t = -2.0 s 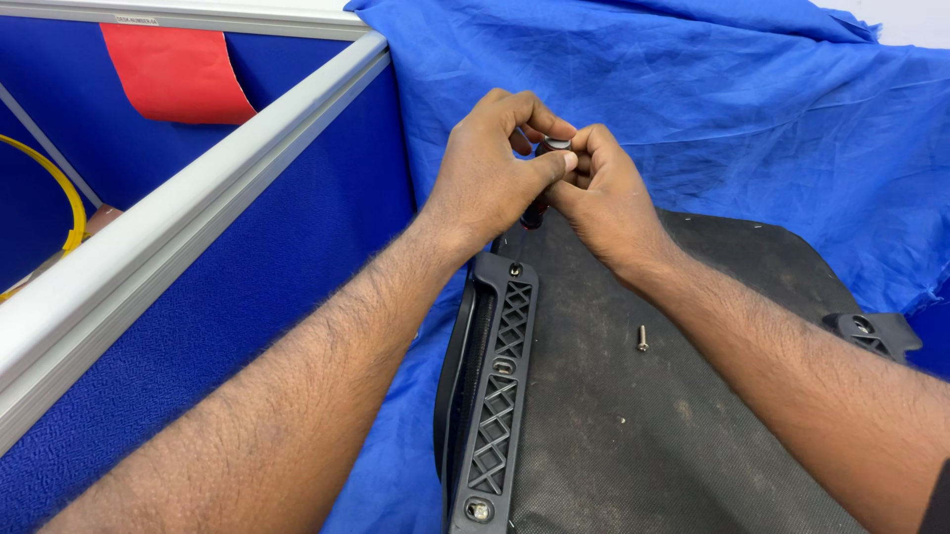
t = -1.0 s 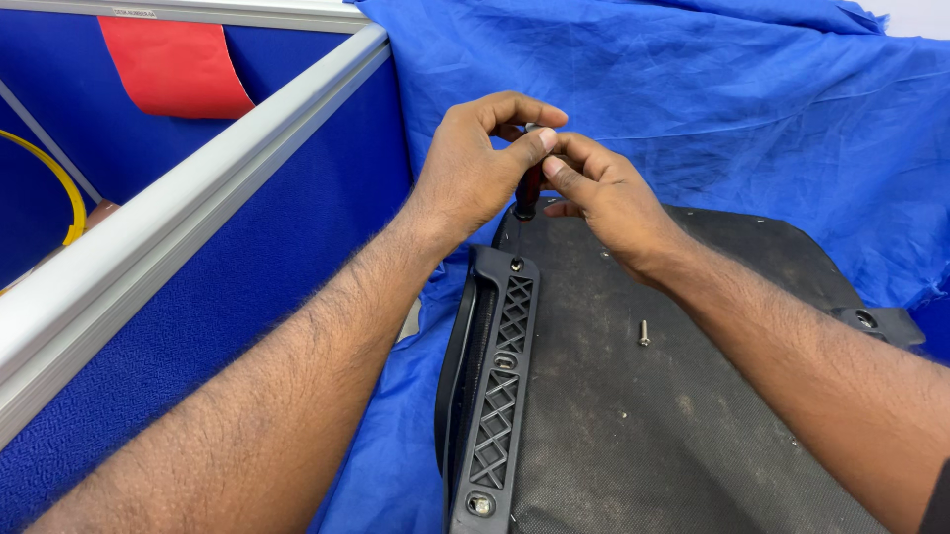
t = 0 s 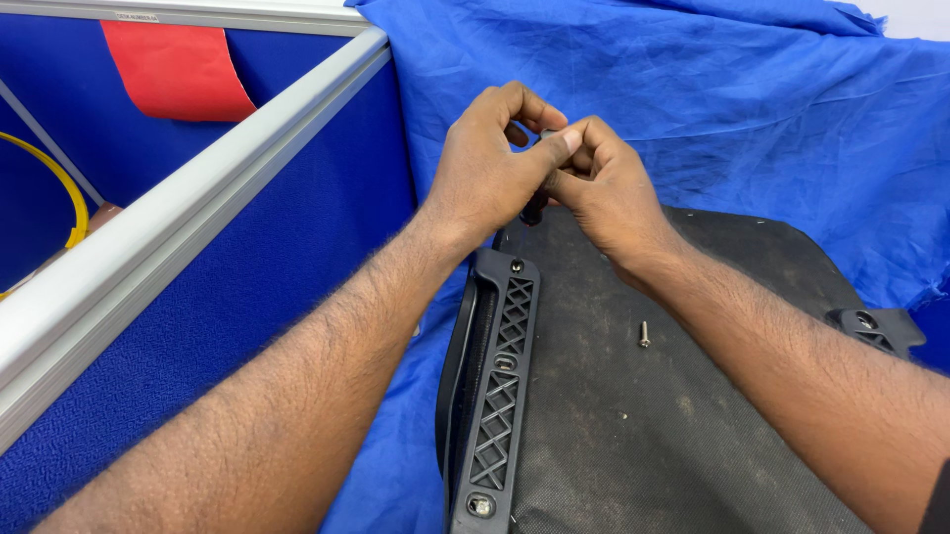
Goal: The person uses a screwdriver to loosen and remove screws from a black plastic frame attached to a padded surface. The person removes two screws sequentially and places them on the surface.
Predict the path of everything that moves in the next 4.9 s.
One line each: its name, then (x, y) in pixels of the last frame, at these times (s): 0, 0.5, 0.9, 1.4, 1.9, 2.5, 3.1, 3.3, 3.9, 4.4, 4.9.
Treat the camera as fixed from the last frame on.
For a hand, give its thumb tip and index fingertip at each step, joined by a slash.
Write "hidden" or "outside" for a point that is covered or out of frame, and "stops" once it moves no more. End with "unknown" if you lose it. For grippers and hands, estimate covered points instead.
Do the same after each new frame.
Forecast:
left hand: (569, 137)/(552, 128) (560, 142)/(541, 130) (550, 134)/(564, 117) (570, 133)/(552, 130) (570, 142)/(546, 124) (568, 151)/(536, 129) (569, 146)/(546, 130) (573, 129)/(553, 121) (574, 155)/(550, 133) (571, 138)/(545, 115) (537, 168)/(533, 121)
right hand: (537, 160)/(547, 155) (533, 173)/(539, 136) (541, 166)/(528, 152) (539, 163)/(544, 150) (542, 164)/(554, 144) (534, 171)/(550, 146) (534, 171)/(546, 143) (537, 162)/(542, 151) (544, 165)/(559, 144) (531, 176)/(548, 124) (548, 158)/(528, 122)

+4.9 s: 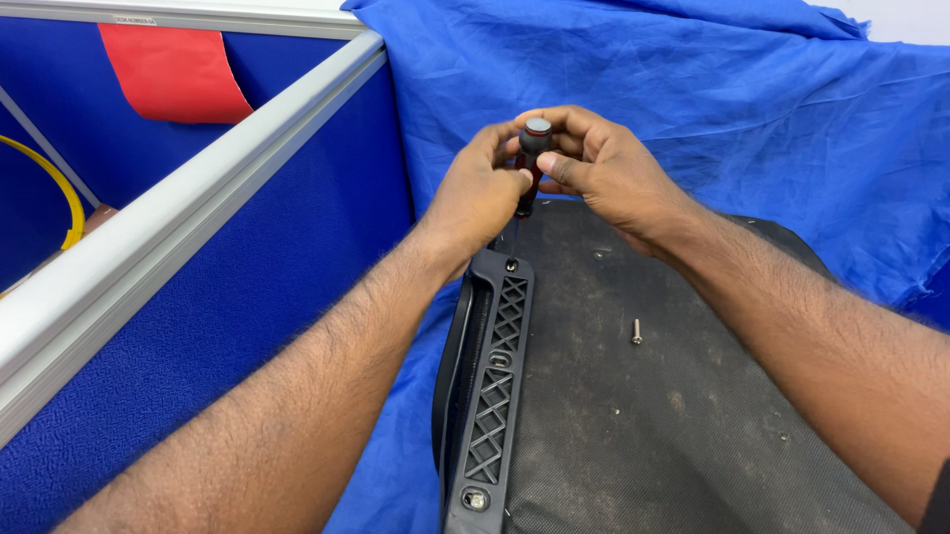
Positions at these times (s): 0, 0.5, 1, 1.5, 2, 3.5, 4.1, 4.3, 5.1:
left hand: (531, 169)/(527, 123) (551, 197)/(523, 179) (528, 194)/(540, 165) (558, 208)/(527, 174) (544, 205)/(522, 184) (539, 201)/(544, 166) (543, 201)/(550, 181) (546, 206)/(537, 188) (542, 209)/(531, 189)
right hand: (542, 159)/(523, 124) (528, 134)/(531, 111) (541, 144)/(516, 125) (531, 142)/(535, 131) (519, 149)/(518, 138) (538, 144)/(541, 137) (546, 157)/(521, 132) (535, 174)/(533, 126) (538, 167)/(541, 131)

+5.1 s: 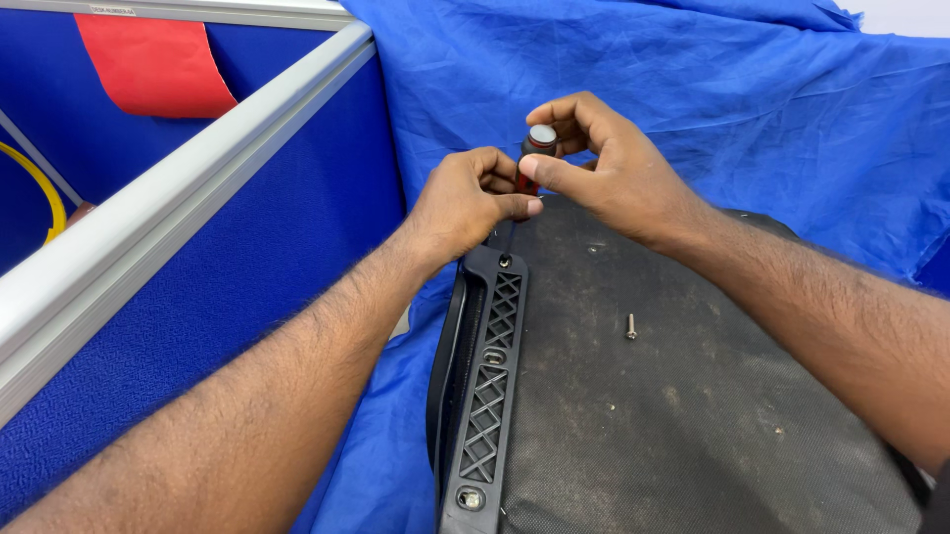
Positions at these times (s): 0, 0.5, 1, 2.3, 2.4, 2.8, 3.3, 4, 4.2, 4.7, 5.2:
left hand: (534, 205)/(524, 185) (526, 205)/(529, 172) (536, 213)/(505, 194) (522, 193)/(530, 169) (528, 196)/(525, 177) (552, 199)/(527, 169) (549, 208)/(525, 186) (536, 212)/(522, 194) (542, 210)/(519, 189) stops
right hand: (530, 163)/(533, 126) (542, 151)/(536, 108) (511, 174)/(536, 148) (540, 140)/(518, 112) (539, 143)/(531, 108) (526, 148)/(537, 129) (520, 156)/(549, 133) (525, 156)/(526, 128) (525, 159)/(530, 110) (530, 137)/(527, 95) (517, 137)/(520, 105)

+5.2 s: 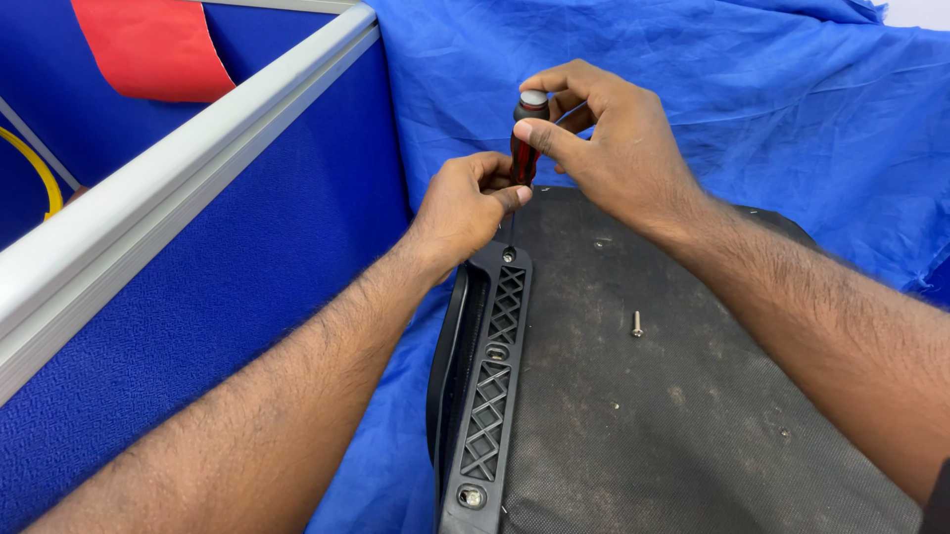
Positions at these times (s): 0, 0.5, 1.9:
right hand: (525, 128)/(530, 94) (514, 131)/(532, 104) (532, 130)/(557, 114)

